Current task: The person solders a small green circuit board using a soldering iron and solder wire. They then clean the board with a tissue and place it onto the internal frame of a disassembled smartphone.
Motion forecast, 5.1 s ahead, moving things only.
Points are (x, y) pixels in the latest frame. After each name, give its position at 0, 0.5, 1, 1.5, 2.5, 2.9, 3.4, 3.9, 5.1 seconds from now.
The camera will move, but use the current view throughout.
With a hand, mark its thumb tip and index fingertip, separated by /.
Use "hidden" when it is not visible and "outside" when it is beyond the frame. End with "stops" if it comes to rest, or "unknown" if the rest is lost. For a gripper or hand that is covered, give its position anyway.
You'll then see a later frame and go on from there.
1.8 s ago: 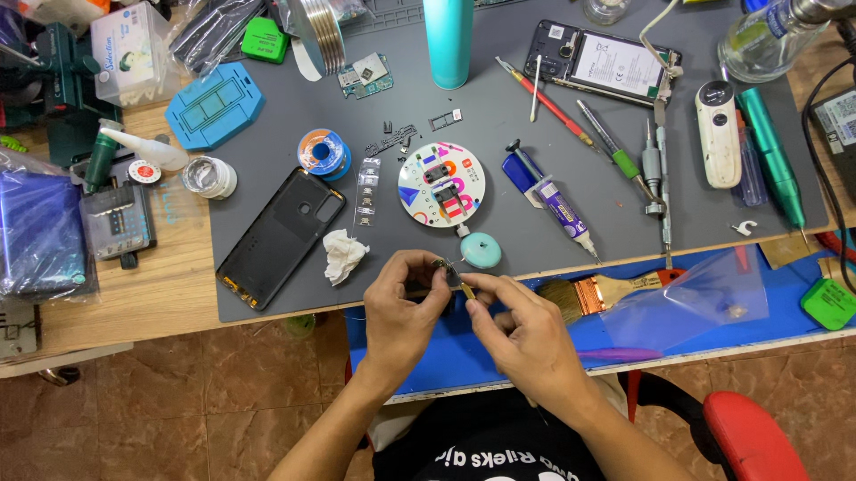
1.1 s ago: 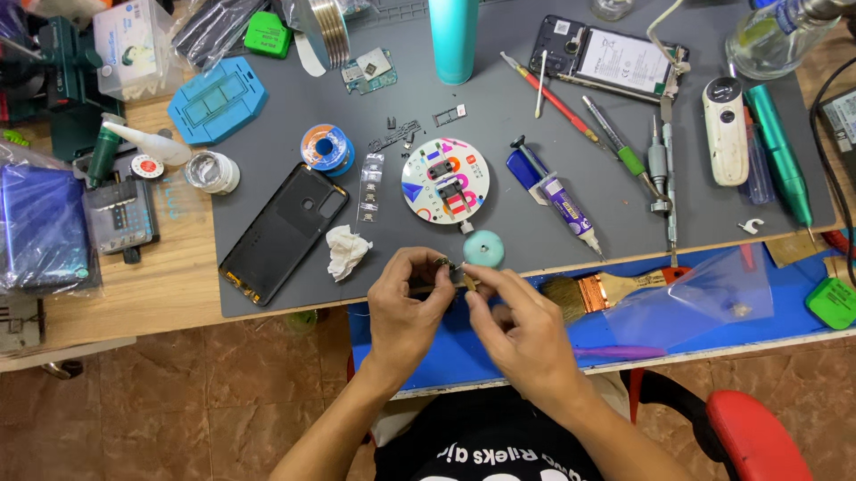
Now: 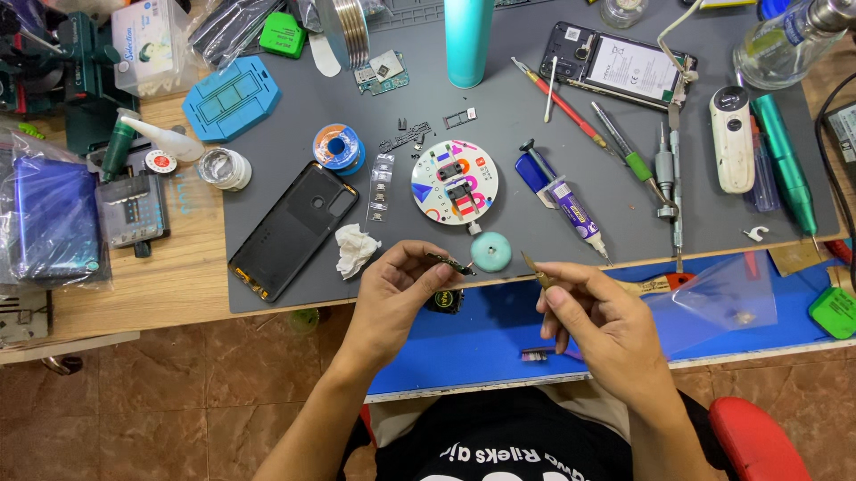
small green circuit board: (453, 263) (463, 279) (478, 293) (451, 271) (472, 267) stops
thin black and gold paintbrush: (551, 289) (516, 347) stops
round teal pad: (491, 251) (491, 251) (491, 251) (492, 249) (526, 216) stops
left hand: (446, 268)/(444, 256) (462, 284)/(463, 273) (471, 302)/(468, 292) (449, 281)/(448, 264) (410, 260)/(416, 238) (347, 324)/(357, 295) (384, 300)/(387, 297) (431, 303)/(442, 295) (447, 255)/(449, 251)
right hand: (553, 297)/(535, 273) (503, 312)/(504, 280) (501, 300)/(500, 289) (489, 258)/(494, 231) (488, 263)/(486, 253) (547, 243)/(546, 220) (488, 297)/(485, 260) (478, 302)/(471, 286) unknown

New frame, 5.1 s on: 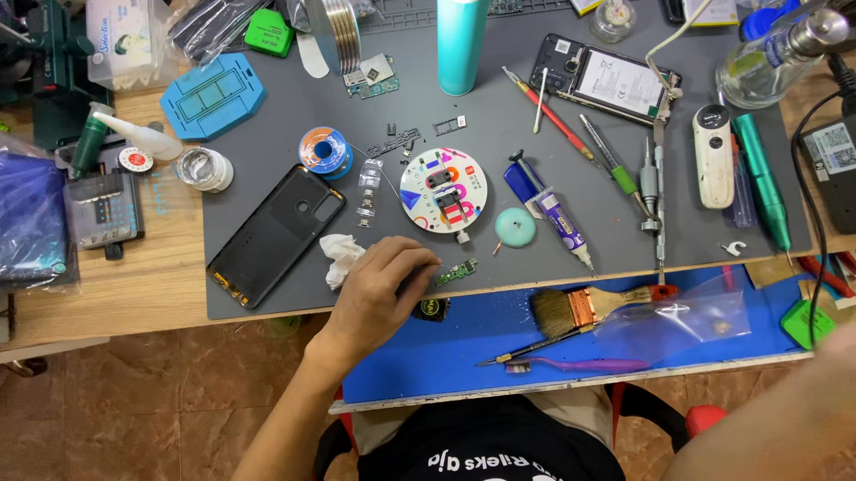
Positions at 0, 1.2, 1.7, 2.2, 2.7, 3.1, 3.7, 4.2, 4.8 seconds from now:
green and black soldering iron: hidden (688, 235) (650, 198) (598, 281) (533, 278) (547, 330) (538, 330) stops
metal hook tool with green grip: (615, 167) (615, 167) (613, 165) (526, 256) (429, 249) stops
left hand: (433, 267)/(436, 263) (434, 265)/(437, 263) (431, 265)/(435, 264) (363, 248)/(367, 241) (432, 276)/(427, 281) (433, 270)/(431, 271) stops

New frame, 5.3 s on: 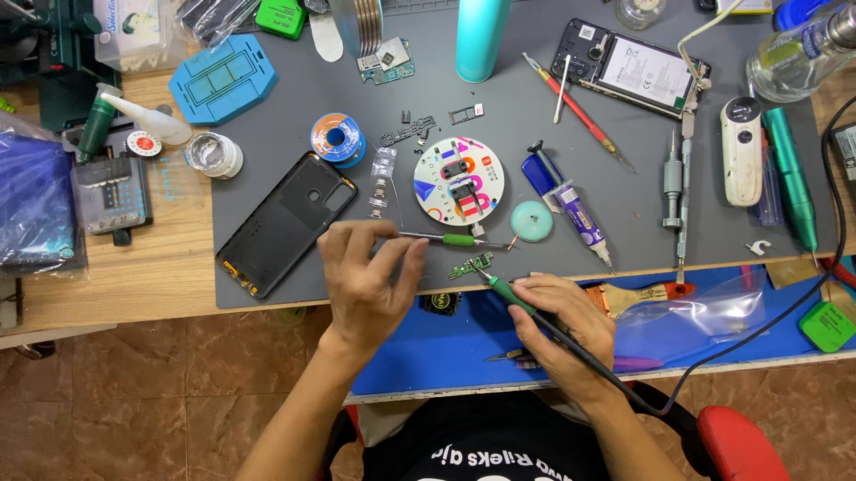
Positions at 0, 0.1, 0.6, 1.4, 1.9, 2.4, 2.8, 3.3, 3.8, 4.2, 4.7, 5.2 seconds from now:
metal hook tool with green grip: (447, 239) (447, 239) (407, 235) (394, 263) stops
left hand: (420, 240)/(411, 250) (435, 240)/(438, 219) (405, 243)/(414, 226) (405, 263)/(422, 248) (402, 263)/(425, 251) stops

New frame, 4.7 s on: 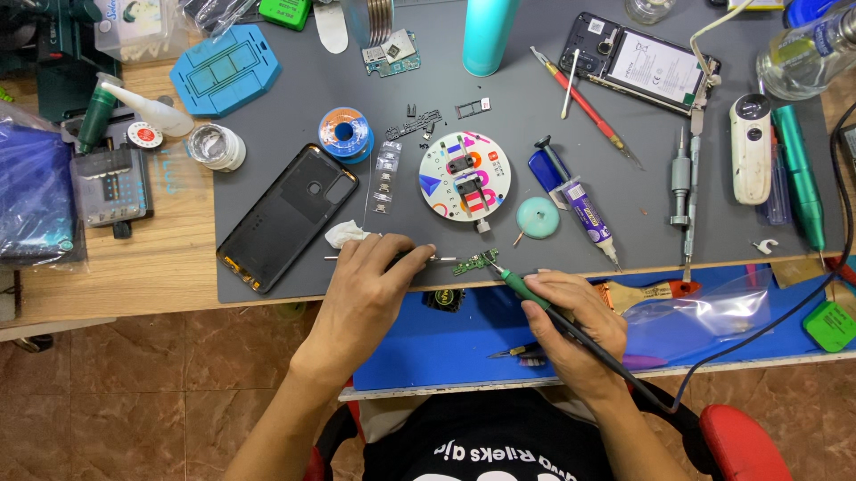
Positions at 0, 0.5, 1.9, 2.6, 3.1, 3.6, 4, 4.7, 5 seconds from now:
small green circuit board: (476, 262) (476, 262) (476, 262) (476, 262) (479, 260) (472, 259) (473, 241) stops
green and black soldering iron: (564, 323) (565, 323) outside hidden hidden hidden hidden hidden hidden
metal hook tool with green grip: (400, 258) (400, 257) (372, 217) stops
left hand: (399, 260)/(430, 246) (401, 262)/(430, 244) (399, 235)/(408, 219) (456, 276)/(456, 261) (461, 265)/(457, 261) (447, 269)/(448, 259) (453, 250)/(455, 231) stops
right hand: (524, 302)/(529, 283) (525, 303)/(530, 283) outside unknown

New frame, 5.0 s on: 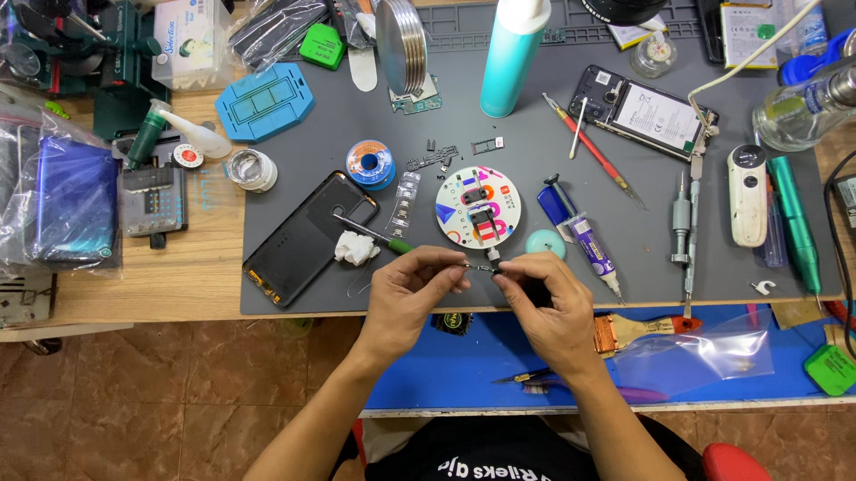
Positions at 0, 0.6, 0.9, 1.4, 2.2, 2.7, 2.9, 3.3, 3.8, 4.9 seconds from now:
small green circuit board: (480, 267) (482, 266) (483, 268) (487, 270) (483, 276) (480, 274) (480, 273) (479, 270) (476, 271) (513, 254)
purple flux syringe: (588, 242) (588, 242) (588, 242) (588, 242) (588, 242) (588, 242) (588, 242) (586, 230) (617, 228) (617, 228)
left hand: (461, 270)/(464, 253) (462, 271)/(464, 259) (464, 272)/(466, 260) (464, 278)/(469, 265) (462, 276)/(464, 262) (462, 273)/(465, 259) (463, 272)/(467, 257) (461, 272)/(465, 257) (460, 274)/(463, 257) (382, 185)/(358, 128)
right hand: (496, 274)/(501, 264) (497, 276)/(503, 262) (506, 270)/(503, 261) (505, 270)/(503, 262) (496, 282)/(499, 264) (497, 278)/(498, 266) (496, 279)/(497, 265) (580, 235)/(602, 223) (494, 283)/(496, 264) (533, 272)/(535, 253)

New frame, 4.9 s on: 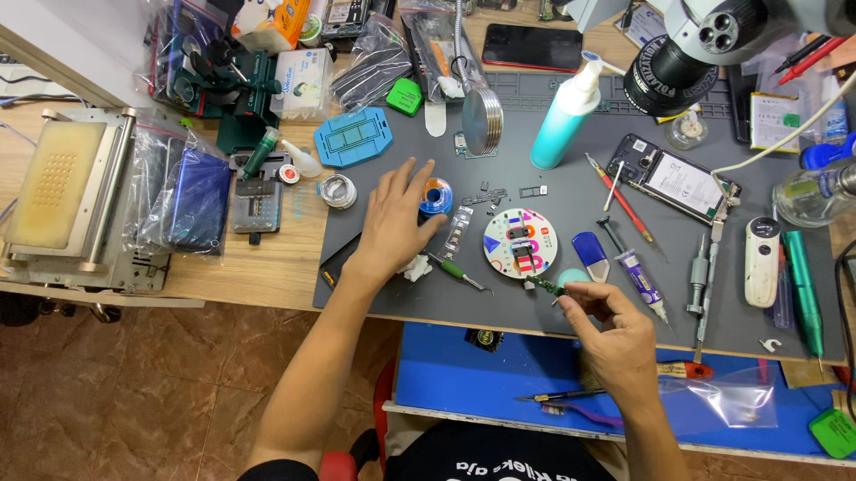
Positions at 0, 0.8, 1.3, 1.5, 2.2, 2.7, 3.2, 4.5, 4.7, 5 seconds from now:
small green circuit board: (547, 286) (572, 287) (509, 260) (458, 238) (453, 243) (477, 254) (487, 257) (479, 202) (482, 185) (488, 178)
blue and orange solder wire spool: (435, 196) (390, 153) stops
round white circuit board holder with colorful pattern: (520, 243) (520, 243) (520, 243) (520, 244) (535, 321) (517, 403) (495, 384) (494, 376) stops
left hand: (441, 216)/(428, 168) (436, 180)/(434, 160) (478, 256)/(480, 244) (437, 242)/(440, 233) (433, 247)/(433, 241) (455, 259)/(456, 252) (465, 267)/(468, 258) (458, 209)/(459, 202) (464, 188)/(465, 180) (464, 178)/(466, 170)
right hand: (562, 304)/(565, 288) (592, 298)/(594, 286) (539, 269)/(542, 247) (511, 274)/(550, 220) (523, 360)/(533, 284) (521, 445)/(496, 377) (489, 423)/(481, 377) (499, 194)/(505, 177) (499, 189)/(500, 172) (504, 185)/(508, 165)

